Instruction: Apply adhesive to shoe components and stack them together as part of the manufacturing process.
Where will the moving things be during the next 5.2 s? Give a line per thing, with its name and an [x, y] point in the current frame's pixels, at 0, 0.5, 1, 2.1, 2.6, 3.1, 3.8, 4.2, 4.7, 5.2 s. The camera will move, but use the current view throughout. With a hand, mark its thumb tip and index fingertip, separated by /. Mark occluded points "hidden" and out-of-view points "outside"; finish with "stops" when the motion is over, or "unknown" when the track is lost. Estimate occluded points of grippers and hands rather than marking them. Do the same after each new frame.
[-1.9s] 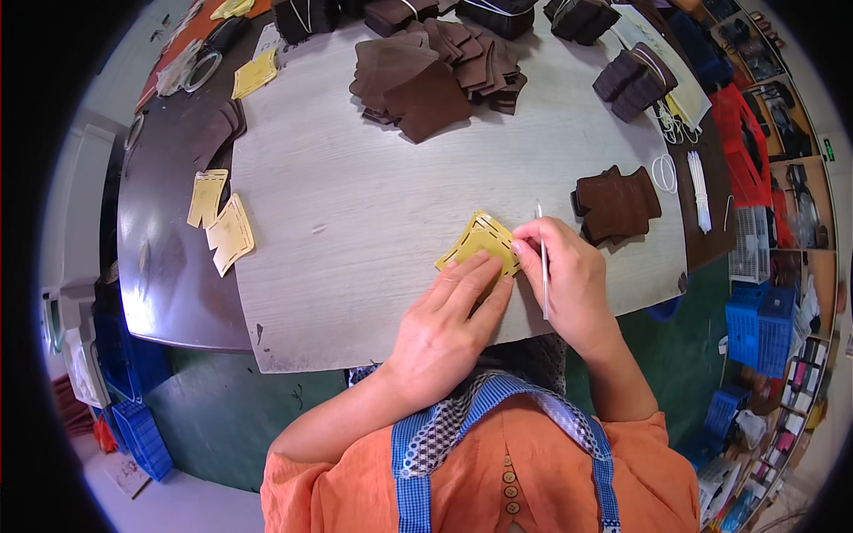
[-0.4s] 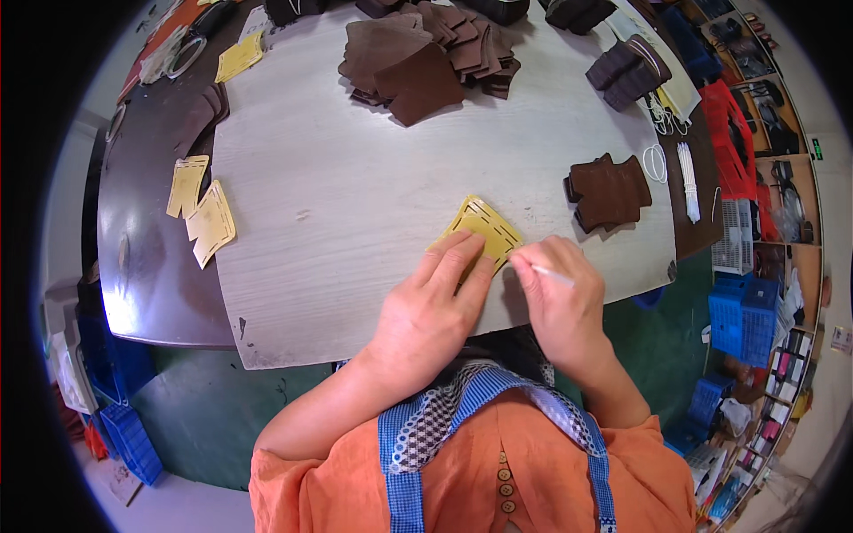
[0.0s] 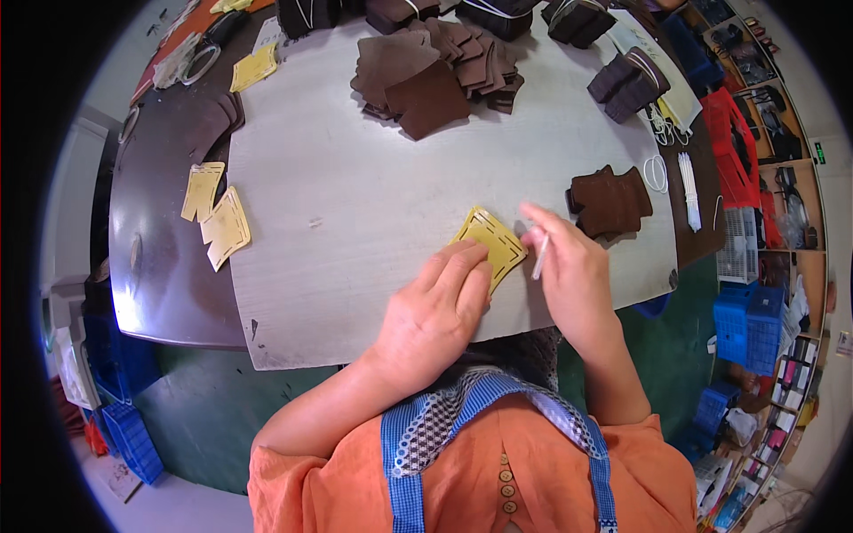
yellow slotted template: [485, 248] [628, 204] [480, 239] [471, 235] [471, 235] [471, 235] [471, 235] [486, 236] [610, 216] [479, 242]
thin white marking pen: [541, 253] [676, 237] [547, 254] [565, 234] [549, 222] [499, 209] [510, 293] [533, 252] [667, 258] [543, 259]
brown leather piece: [428, 99] [444, 155] [448, 233] hidden hidden hidden hidden hidden hidden [625, 197]
brown leather piece: [388, 63] [388, 63] [388, 63] [388, 63] [388, 63] [388, 63] [388, 63] [388, 63] [468, 209] [449, 236]
left hand: [480, 298]/[489, 266] [447, 262]/[443, 188] [478, 307]/[497, 271] [472, 300]/[489, 266] [470, 299]/[493, 265] [472, 300]/[485, 272] [465, 288]/[481, 258] [461, 281]/[469, 252] [450, 321]/[457, 243] [472, 309]/[496, 274]
right hand: [526, 235]/[531, 226] [659, 219]/[658, 214] [514, 241]/[519, 234] [529, 234]/[524, 244] [517, 218]/[513, 224] [472, 216]/[475, 218] [484, 285]/[491, 285] [504, 247]/[516, 229] [648, 226]/[642, 225] [514, 245]/[524, 231]

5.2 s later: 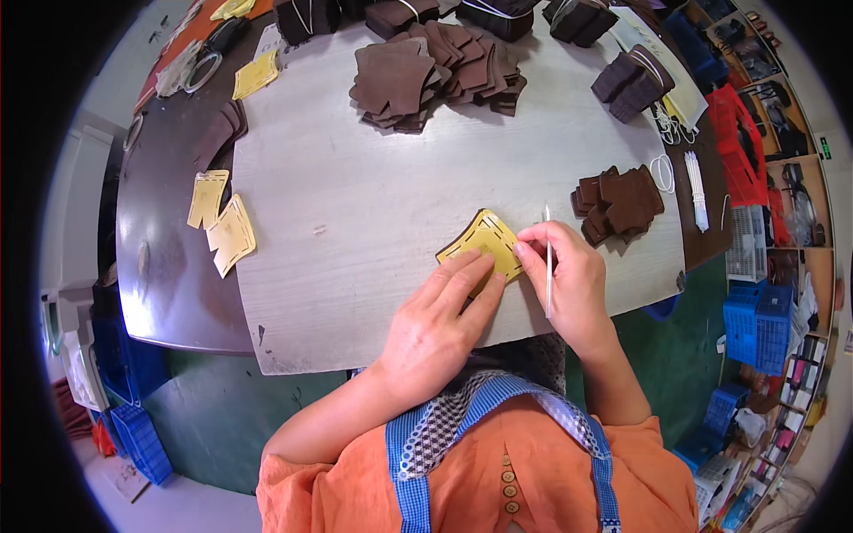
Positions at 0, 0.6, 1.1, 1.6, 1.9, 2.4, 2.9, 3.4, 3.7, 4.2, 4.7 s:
yellow slotted template: [484, 247] [483, 247] [483, 247] [483, 247] [483, 247] [544, 217] [512, 258] [472, 246] stops
thin white marking pen: [549, 263] [554, 219] [503, 237] [554, 267] [526, 302] [610, 226] [587, 262] [537, 254] [567, 225] [568, 231] [517, 207]
brown leather piece: [452, 243] hidden hidden hidden hidden hidden [630, 197] stops
brown leather piece: [393, 76] [393, 76] [393, 76] [393, 76] [393, 76] [393, 76] [467, 238] hidden hidden hidden hidden
left hand: [478, 314]/[501, 279] [477, 311]/[501, 276] [478, 313]/[492, 286] [475, 305]/[495, 272] [476, 301]/[487, 270] [450, 231]/[458, 182] [479, 346]/[489, 289] [477, 315]/[500, 278] [482, 314]/[494, 278] [483, 311]/[500, 274] [481, 308]/[491, 288]
right hand: [519, 249]/[529, 235] [513, 212]/[509, 220] [470, 242]/[476, 240] [523, 264]/[530, 265] [492, 300]/[494, 292] [576, 223]/[588, 221] [552, 248]/[553, 242] [507, 243]/[516, 232] [532, 207]/[530, 200] [531, 238]/[533, 245] [483, 213]/[489, 213]

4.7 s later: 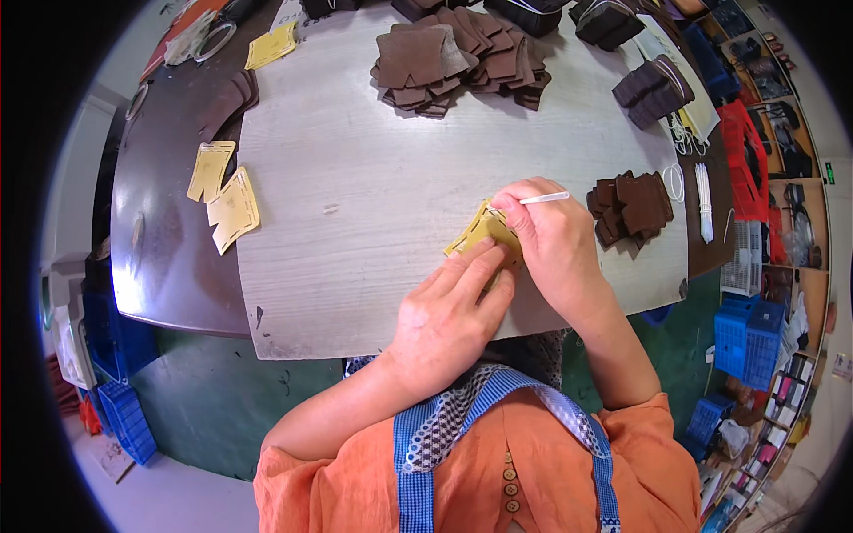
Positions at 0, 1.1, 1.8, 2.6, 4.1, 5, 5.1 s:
yellow slotted template: [488, 237] [508, 235] [504, 244] [495, 240] [502, 244] [501, 242] [495, 239]
thin white marking pen: [534, 201] [562, 241] [572, 263] [568, 213] [547, 264] [572, 265] [562, 263]
brown leather piece: [409, 57] [409, 57] [471, 233] hidden hidden [642, 193] [642, 193]
brown leather piece: hidden hidden [467, 127] [467, 127] [467, 127] [470, 231] [468, 231]
left hand: [491, 301]/[503, 281] [485, 275]/[508, 235] [499, 324]/[521, 279] [490, 308]/[512, 270] [481, 295]/[492, 268] [501, 317]/[519, 287] [498, 310]/[518, 277]
right hand: [501, 205]/[506, 205] [528, 242]/[544, 231] [539, 247]/[542, 242] [527, 208]/[523, 213] [539, 242]/[545, 219] [539, 243]/[543, 238] [532, 239]/[539, 233]

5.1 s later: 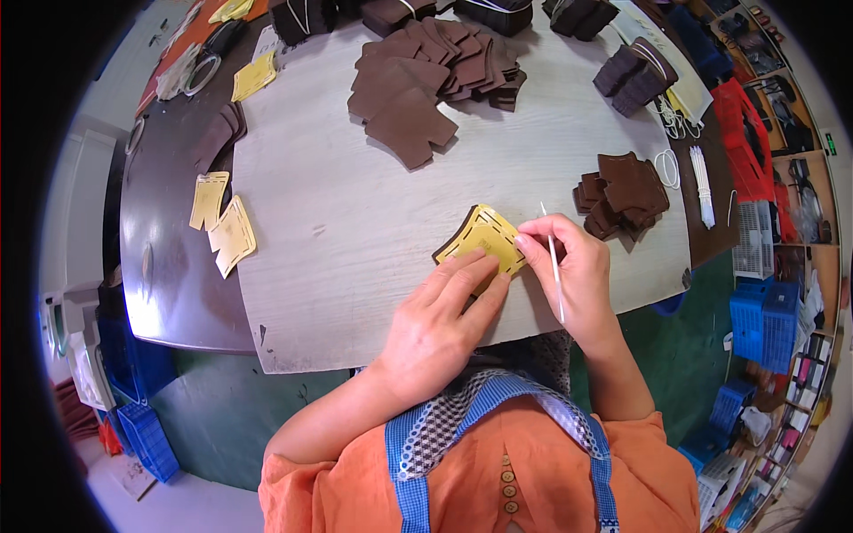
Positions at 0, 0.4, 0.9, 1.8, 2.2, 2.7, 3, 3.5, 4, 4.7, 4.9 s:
yellow slotted template: [484, 244] [484, 243] [484, 243] [484, 243] [484, 243] [484, 243] [484, 243] [476, 244] [479, 246] [469, 248] [578, 194]
thin white marking pen: [553, 263] [583, 209] [574, 241] [557, 261] [536, 218] [540, 287] [584, 229] [561, 240] [560, 260] [518, 243] [642, 220]
left hand: [490, 314]/[507, 281] [478, 311]/[500, 277] [479, 310]/[501, 274] [477, 306]/[495, 277] [478, 298]/[487, 281] [476, 297]/[485, 272] [476, 303]/[477, 283] [484, 294]/[478, 295] [479, 297]/[477, 303] [457, 301]/[472, 288] [447, 266]/[463, 226]
right hand: [521, 241]/[528, 234] [537, 202]/[534, 194] [536, 242]/[542, 248] [523, 246]/[527, 243] [499, 220]/[506, 218] [499, 290]/[503, 286] [579, 214]/[536, 240] [529, 247]/[504, 267] [511, 262]/[500, 275] [488, 249]/[511, 231] [604, 197]/[615, 197]

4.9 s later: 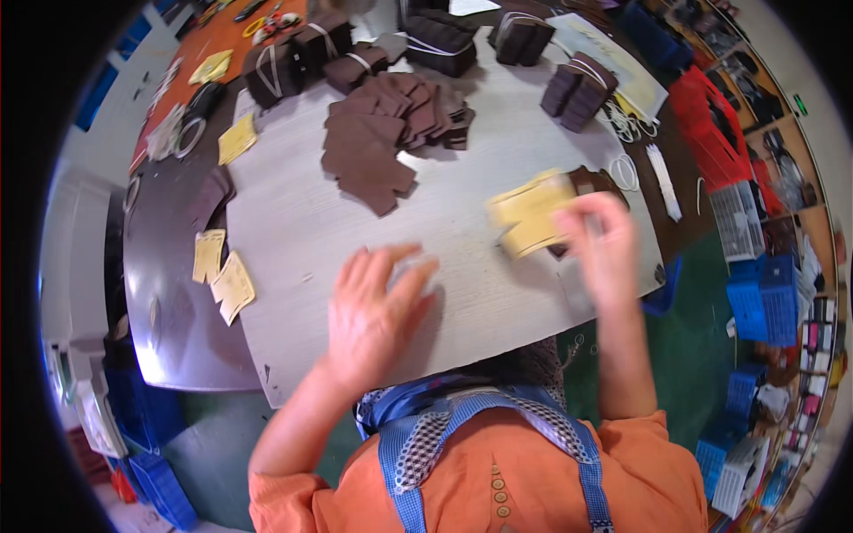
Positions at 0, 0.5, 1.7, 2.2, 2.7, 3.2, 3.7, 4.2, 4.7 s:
yellow slotted template: [533, 215] [521, 246] [432, 281] [428, 280] [428, 280] [428, 280] [498, 234] [449, 290] [394, 313]
thin white marking pen: [596, 227] [597, 239] [496, 258] [516, 248] [469, 233] [487, 330] [560, 223] [512, 284] [475, 277]
brown leather piece: [376, 176] [434, 279] hidden hidden hidden hidden hidden [568, 217] [568, 217]
left hand: [421, 298]/[429, 261] [417, 328]/[427, 303] [444, 340]/[459, 305] [441, 341]/[458, 304] [446, 338]/[453, 312] [440, 328]/[440, 306] [428, 293]/[428, 259] [455, 318]/[437, 288] [414, 312]/[404, 284]
right hand: [556, 213]/[567, 211] [559, 228]/[561, 224] [474, 251]/[482, 230] [476, 263]/[480, 268] [438, 244]/[444, 245] [455, 328]/[455, 324] [530, 232]/[540, 226] [480, 275]/[475, 272] [490, 222]/[415, 264]

